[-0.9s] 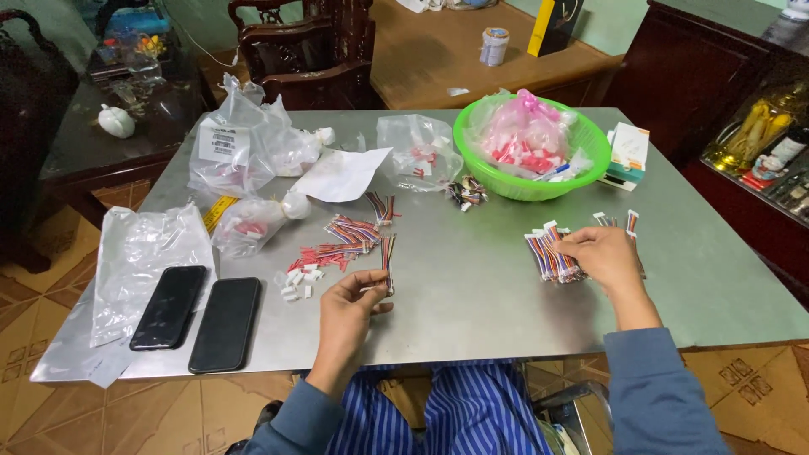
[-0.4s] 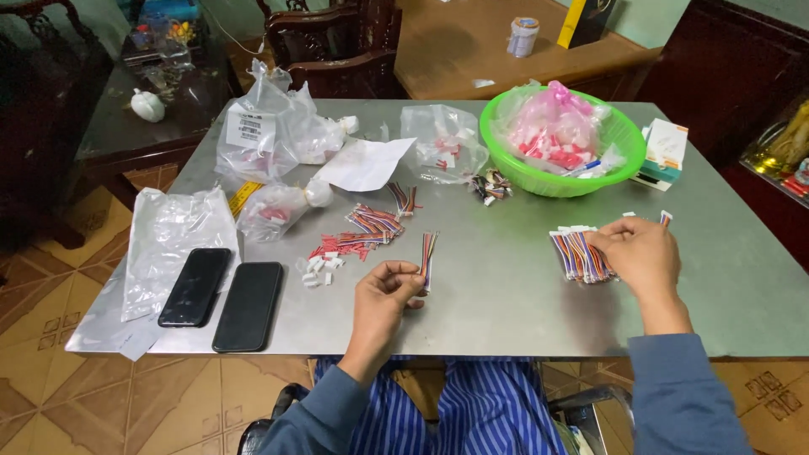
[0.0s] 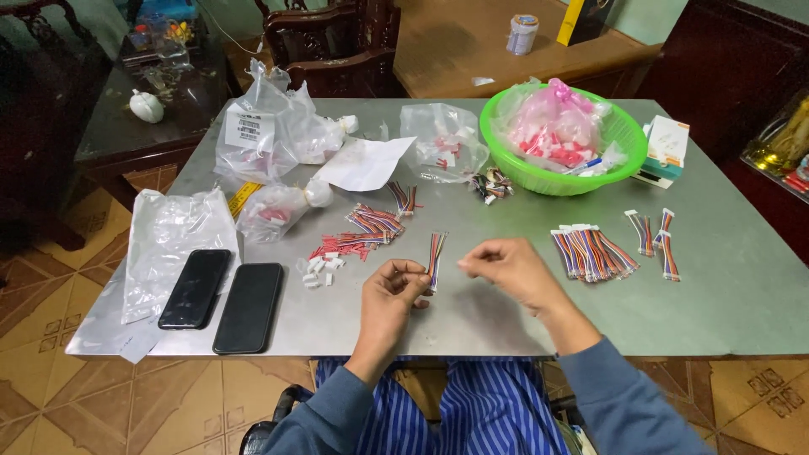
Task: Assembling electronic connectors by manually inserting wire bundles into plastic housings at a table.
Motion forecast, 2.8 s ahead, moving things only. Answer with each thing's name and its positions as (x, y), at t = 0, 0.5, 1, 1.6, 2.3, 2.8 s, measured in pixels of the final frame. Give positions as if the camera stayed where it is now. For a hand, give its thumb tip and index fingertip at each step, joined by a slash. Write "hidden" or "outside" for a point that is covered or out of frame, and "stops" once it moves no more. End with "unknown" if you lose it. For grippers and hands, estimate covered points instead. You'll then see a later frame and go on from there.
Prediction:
left hand: (430, 280)/(423, 271) (436, 282)/(434, 276) (439, 275)/(440, 281) (438, 281)/(438, 286) (432, 279)/(433, 281) (438, 285)/(436, 293)
right hand: (465, 265)/(460, 263) (435, 270)/(442, 269) (425, 272)/(429, 268) (423, 278)/(430, 277) (426, 271)/(428, 272) (431, 271)/(439, 279)

